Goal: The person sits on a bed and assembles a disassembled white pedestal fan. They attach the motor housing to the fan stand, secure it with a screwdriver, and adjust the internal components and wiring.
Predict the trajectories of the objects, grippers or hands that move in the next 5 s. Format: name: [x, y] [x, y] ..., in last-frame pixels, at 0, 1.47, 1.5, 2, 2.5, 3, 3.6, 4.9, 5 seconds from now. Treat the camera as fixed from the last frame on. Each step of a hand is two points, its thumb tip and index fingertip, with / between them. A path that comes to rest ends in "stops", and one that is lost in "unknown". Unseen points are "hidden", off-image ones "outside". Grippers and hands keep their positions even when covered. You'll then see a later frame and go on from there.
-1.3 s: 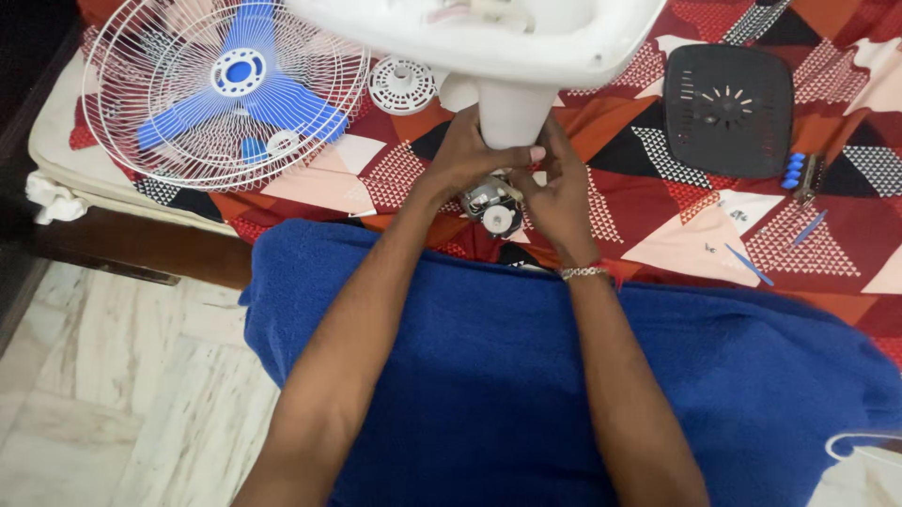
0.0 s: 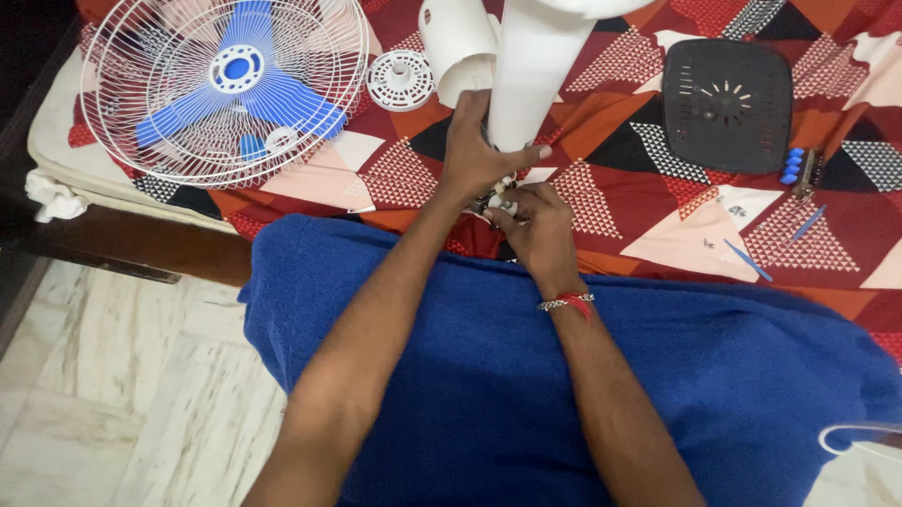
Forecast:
white fan stand with motor: [533, 63] [516, 56] [514, 58] [501, 43] [477, 43] [460, 37] [432, 60] [449, 83] [448, 84]
left hand: [546, 154]/[509, 98] [528, 154]/[506, 115] [528, 155]/[506, 117] [527, 180]/[508, 138] [530, 162]/[483, 126] [510, 170]/[492, 129] [504, 175]/[483, 136] [486, 191]/[480, 149] [487, 191]/[479, 151]
right hand: [489, 215]/[504, 193] [496, 215]/[501, 206] [495, 217]/[501, 208] [492, 227]/[500, 216] [487, 225]/[499, 211] [485, 225]/[497, 217] [484, 225]/[496, 206] stops

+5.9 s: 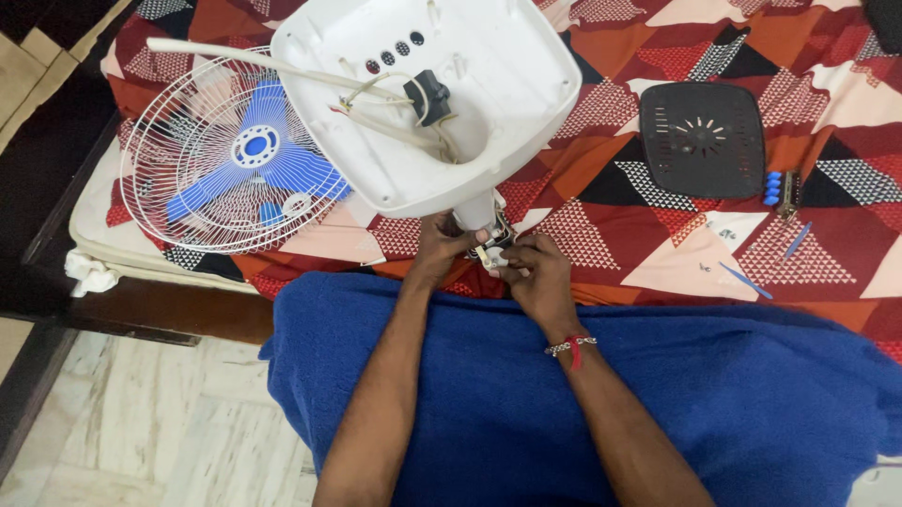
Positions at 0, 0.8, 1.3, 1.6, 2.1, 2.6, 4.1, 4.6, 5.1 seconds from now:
white fan stand with motor: [445, 138] [444, 129] [437, 133] [442, 138] [451, 141] [452, 144] [465, 147] [498, 119] [504, 113]
left hand: [487, 236]/[480, 197] [496, 220]/[482, 188] [495, 223]/[483, 190] [499, 225]/[489, 198] [499, 232]/[488, 205] [499, 234]/[490, 212] [498, 241]/[485, 214] [503, 233]/[485, 185] [499, 225]/[468, 177]

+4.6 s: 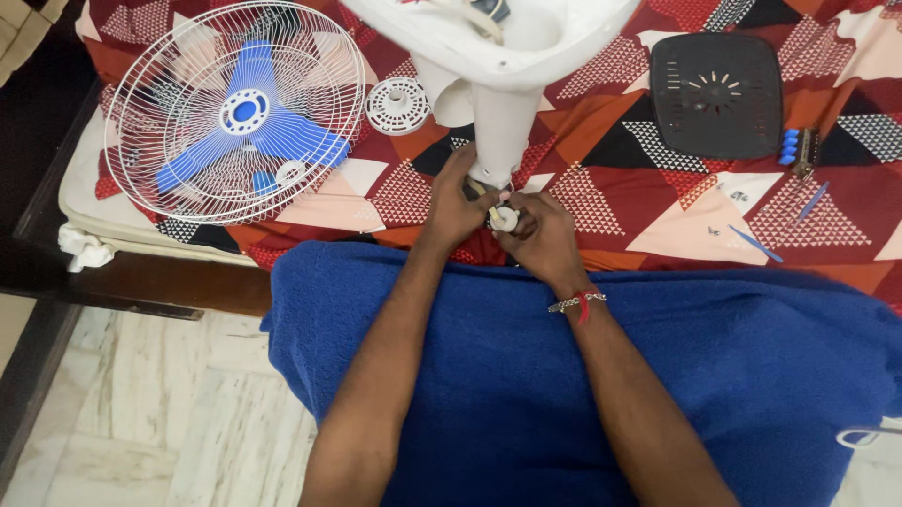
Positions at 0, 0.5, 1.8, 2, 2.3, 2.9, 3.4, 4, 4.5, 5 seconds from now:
white fan stand with motor: [500, 70] [507, 63] [493, 67] [500, 59] [485, 59] [501, 62] [492, 53] [492, 47] [488, 46] [511, 42]
left hand: [505, 194]/[486, 143] [501, 187]/[468, 135] [489, 208]/[468, 176] [490, 208]/[467, 174] [490, 206]/[463, 172] [490, 206]/[465, 172] [488, 209]/[465, 175] [488, 202]/[462, 171] [487, 204]/[464, 177] [492, 206]/[458, 180]
right hand: [497, 234]/[508, 200] [498, 230]/[497, 215] [775, 212]/[777, 194] [777, 209]/[783, 189] [766, 211]/[775, 191] [775, 183]/[775, 171] [545, 200]/[541, 190] [496, 227]/[495, 218] [503, 224]/[501, 212] [520, 211]/[524, 201]

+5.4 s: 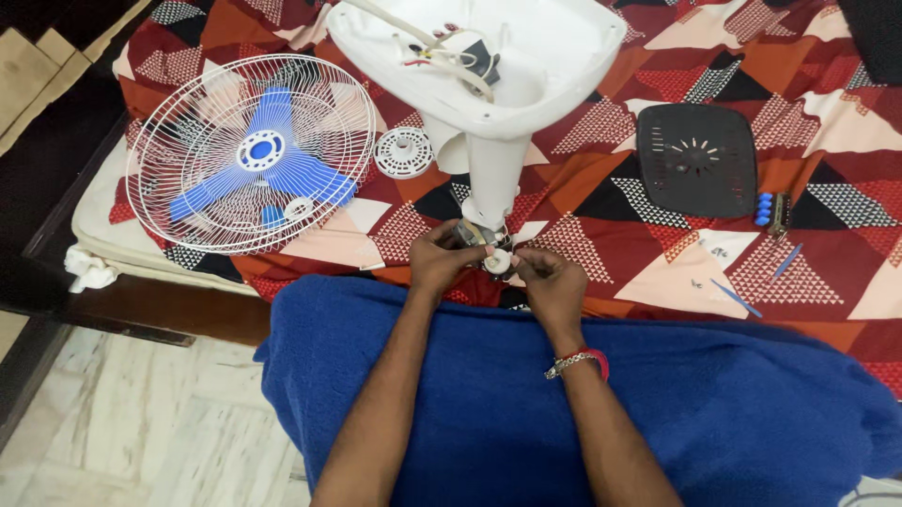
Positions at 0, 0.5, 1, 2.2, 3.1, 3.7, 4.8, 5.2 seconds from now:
white fan stand with motor: [490, 113] [505, 111] [515, 112] [511, 107] [512, 109] stops
right hand: [515, 260]/[518, 253] [503, 265]/[504, 255] [503, 267]/[501, 256] [497, 267]/[504, 233] stops

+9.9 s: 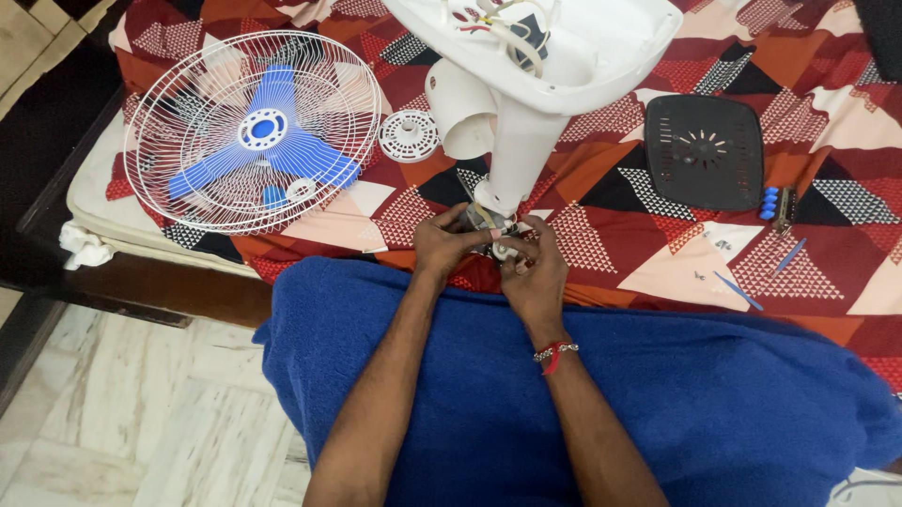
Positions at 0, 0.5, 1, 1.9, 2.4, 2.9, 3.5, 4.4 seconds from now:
right hand: [509, 256]/[525, 219] [503, 252]/[535, 216] [494, 247]/[537, 214] [500, 248]/[537, 215] [498, 252]/[529, 225] [490, 253]/[519, 229] [497, 246]/[503, 241] [496, 249]/[507, 241]

